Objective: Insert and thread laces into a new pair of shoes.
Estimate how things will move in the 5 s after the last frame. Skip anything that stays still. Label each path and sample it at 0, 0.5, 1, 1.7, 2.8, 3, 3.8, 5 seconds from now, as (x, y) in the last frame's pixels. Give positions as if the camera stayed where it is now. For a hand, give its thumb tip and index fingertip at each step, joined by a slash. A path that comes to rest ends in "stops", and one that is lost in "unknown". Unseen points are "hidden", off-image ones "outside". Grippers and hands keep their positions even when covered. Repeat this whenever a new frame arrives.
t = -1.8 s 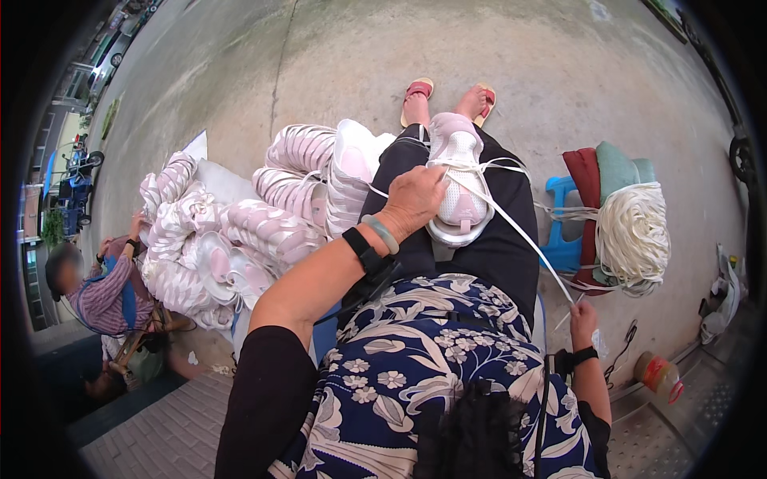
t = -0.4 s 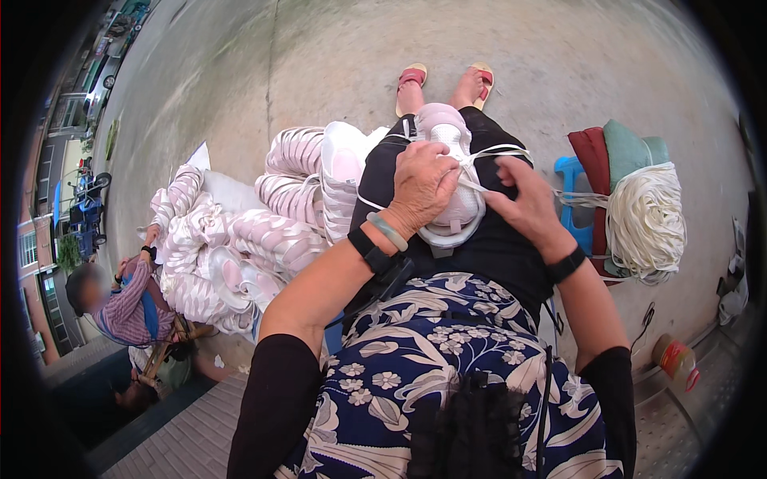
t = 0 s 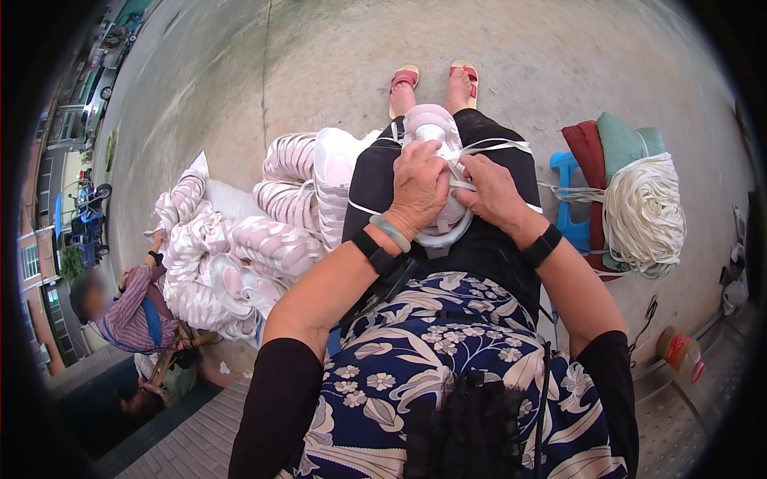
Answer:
white flat shoelace: (460, 165) (459, 166) (439, 175) stops
left hand: (444, 175)/(445, 167) (451, 182)/(449, 173) (337, 198)/(338, 189) (343, 206)/(339, 202) (427, 192)/(417, 190) (427, 193)/(415, 191) (388, 205)/(376, 210) (280, 218)/(282, 213)
right hand: (459, 190)/(463, 170) (465, 188)/(463, 180) (467, 193)/(473, 186) (469, 180)/(473, 171) (463, 168)/(463, 169) (464, 176)/(466, 176) (461, 189)/(466, 168) (614, 226)/(610, 218)

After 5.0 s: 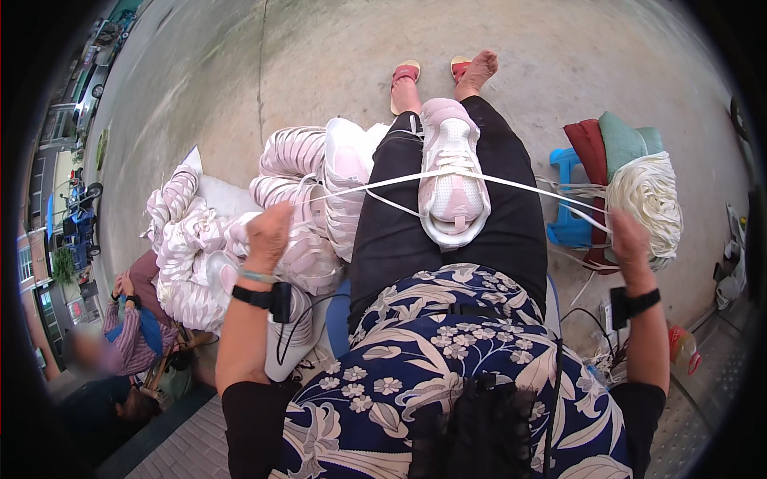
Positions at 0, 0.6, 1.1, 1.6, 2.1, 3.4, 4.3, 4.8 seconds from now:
left hand: (284, 212)/(286, 207) (234, 218)/(234, 221) (214, 219)/(212, 223) (221, 209)/(218, 215) (364, 195)/(368, 171) (370, 175)/(374, 167) (150, 207)/(151, 208) (217, 154)/(214, 161)
right hand: (617, 221)/(614, 213) (657, 214)/(659, 217) (678, 241)/(679, 236) (645, 234)/(636, 234) (543, 162)/(531, 153) (566, 184)/(563, 184) (712, 229)/(710, 215) (670, 145)/(667, 157)

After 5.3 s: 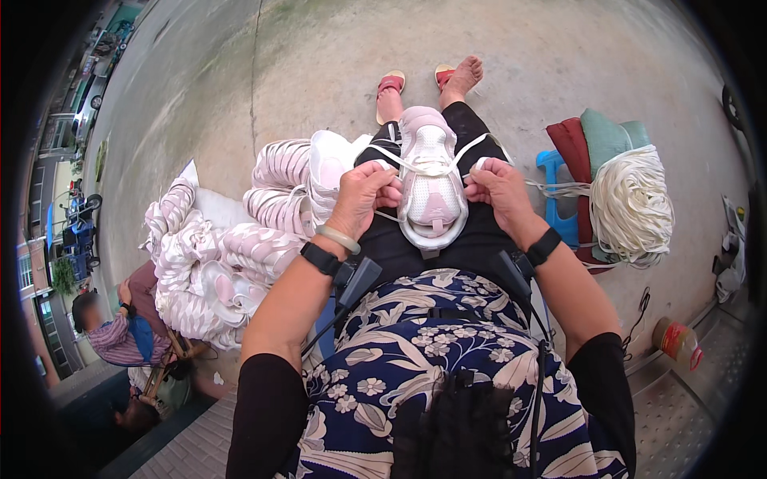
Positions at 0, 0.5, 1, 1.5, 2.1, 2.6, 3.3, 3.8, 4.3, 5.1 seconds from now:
left hand: (392, 170)/(392, 177) (402, 174)/(401, 184) (401, 180)/(399, 191) (402, 180)/(399, 193) (413, 182)/(394, 183) (416, 200)/(404, 187) (409, 189)/(405, 188) (407, 192)/(408, 177) (404, 181)/(391, 166) (397, 170)/(398, 183)
right hand: (473, 167)/(474, 174) (464, 173)/(466, 179) (461, 175)/(464, 183) (457, 178)/(464, 184) (467, 174)/(476, 176) (456, 189)/(459, 173) (418, 190)/(421, 189) (477, 203)/(481, 207) (545, 236)/(550, 225) (467, 202)/(466, 193)

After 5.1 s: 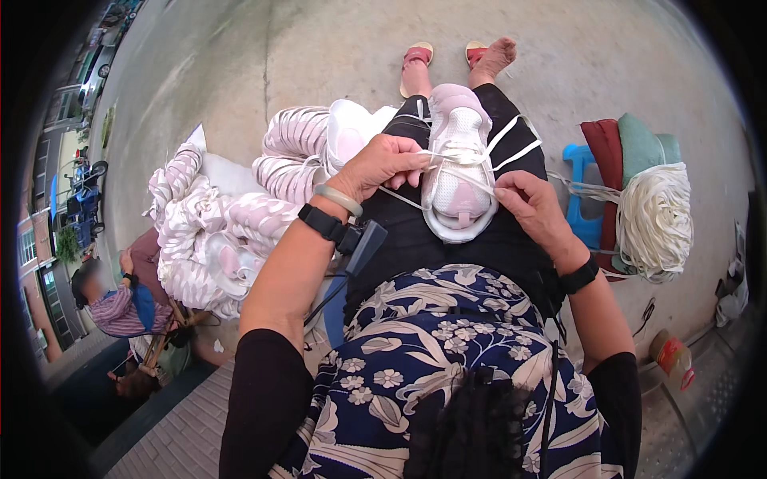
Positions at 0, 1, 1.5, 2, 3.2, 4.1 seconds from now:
white and pink sneaker upper: (459, 164) (463, 189) (463, 189) (463, 189) (459, 168) (457, 166)
white flat shoelace: (455, 160) (522, 243) (613, 328) (530, 418) (461, 155) (463, 154)
left hand: (428, 153)/(427, 167) (539, 183)/(517, 191) (729, 318)/(657, 310) unknown
right hand: (499, 196)/(499, 186) (601, 328)/(607, 310) (701, 305)/(719, 283) unknown

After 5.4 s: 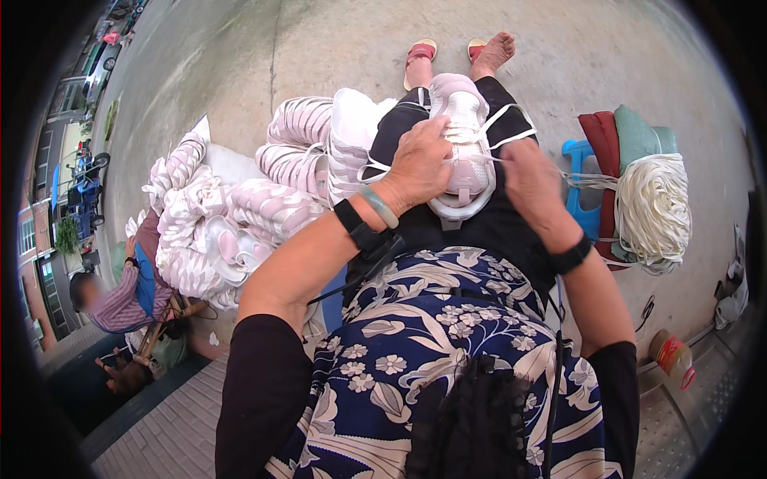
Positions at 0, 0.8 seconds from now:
left hand: (448, 164)/(443, 155) (431, 144)/(430, 142)

